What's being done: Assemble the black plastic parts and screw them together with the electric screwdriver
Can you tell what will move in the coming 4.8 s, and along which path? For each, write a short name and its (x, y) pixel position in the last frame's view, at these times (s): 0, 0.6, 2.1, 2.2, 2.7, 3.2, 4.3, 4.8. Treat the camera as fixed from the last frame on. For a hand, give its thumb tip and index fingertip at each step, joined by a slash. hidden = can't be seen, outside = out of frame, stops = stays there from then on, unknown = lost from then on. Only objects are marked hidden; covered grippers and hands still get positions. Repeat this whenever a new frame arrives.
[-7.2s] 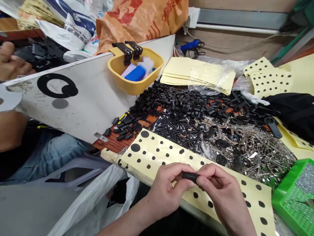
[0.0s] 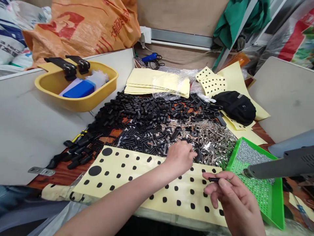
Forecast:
thin black plastic pin: (214, 180) (217, 177) hidden hidden (173, 183) hidden hidden hidden
left hand: (193, 153)/(192, 157) (191, 143)/(191, 141) (167, 192)/(173, 187) (166, 191)/(174, 188) (167, 188)/(170, 182) (166, 191)/(169, 186) unknown
right hand: (222, 179)/(216, 178) (221, 176)/(216, 171) (179, 191)/(173, 192) (178, 190)/(175, 195) (174, 185)/(172, 182) (176, 191)/(171, 195) unknown

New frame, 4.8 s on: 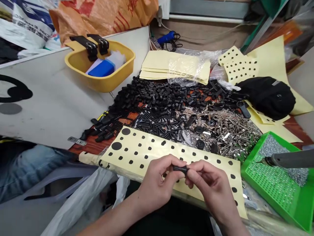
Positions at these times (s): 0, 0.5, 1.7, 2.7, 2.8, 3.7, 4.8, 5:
black plastic sleeve part: (180, 169) (178, 167) (179, 165) (180, 170) (180, 167) (169, 164) stops
thin black plastic pin: hidden hidden (186, 166) (187, 172) (186, 169) (176, 165) hidden hidden
left hand: (181, 171)/(186, 170) (185, 172)/(183, 168) (181, 169)/(183, 165) (182, 173)/(187, 173) (183, 171)/(185, 169) (174, 169)/(174, 163) (175, 167)/(174, 165) (172, 167)/(173, 164)
right hand: (187, 171)/(187, 178) (194, 170)/(185, 171) (188, 168)/(184, 172) (187, 172)/(190, 178) (185, 170)/(188, 174) (180, 167)/(177, 170) (178, 169)/(177, 181) (176, 166)/(176, 177)

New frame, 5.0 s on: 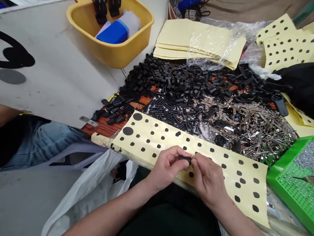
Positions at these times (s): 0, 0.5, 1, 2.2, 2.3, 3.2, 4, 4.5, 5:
black plastic sleeve part: (185, 159) (183, 159) (183, 156) (182, 158) (183, 158) (182, 158) (183, 155) (187, 159) (194, 163)
left hand: (190, 163)/(190, 159) (186, 162)/(188, 159) (188, 158)/(188, 156) (188, 162)/(188, 158) (188, 163)/(188, 159) (188, 164)/(187, 159) (189, 161)/(187, 155) (192, 166)/(190, 155) (191, 169)/(202, 164)
right hand: (194, 162)/(194, 174) (190, 159)/(194, 174) (196, 163)/(192, 162) (190, 159)/(191, 167) (191, 160)/(192, 166) (188, 159)/(193, 171) (195, 157)/(193, 157) (196, 161)/(194, 164) (197, 166)/(199, 164)

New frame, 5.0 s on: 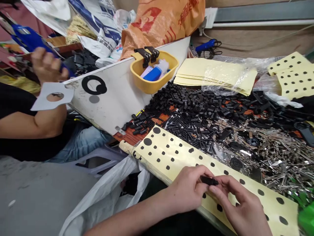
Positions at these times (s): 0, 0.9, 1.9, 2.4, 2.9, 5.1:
black plastic sleeve part: (208, 180) (197, 168) (195, 164) (193, 166) (194, 166) hidden
left hand: (205, 186)/(216, 182) (203, 175)/(197, 167) (191, 164)/(198, 165) (186, 167)/(196, 168) (185, 168)/(195, 169) (237, 114)/(233, 112)

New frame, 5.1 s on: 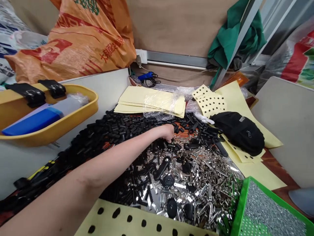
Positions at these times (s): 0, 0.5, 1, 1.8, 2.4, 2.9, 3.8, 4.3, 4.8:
left hand: (175, 140)/(173, 138) (181, 166)/(186, 165) (168, 173)/(172, 171) (140, 182)/(144, 174) (136, 193)/(141, 183) (147, 198)/(150, 191) (125, 158)/(125, 151) (123, 163)/(123, 157) (120, 167)/(126, 163)

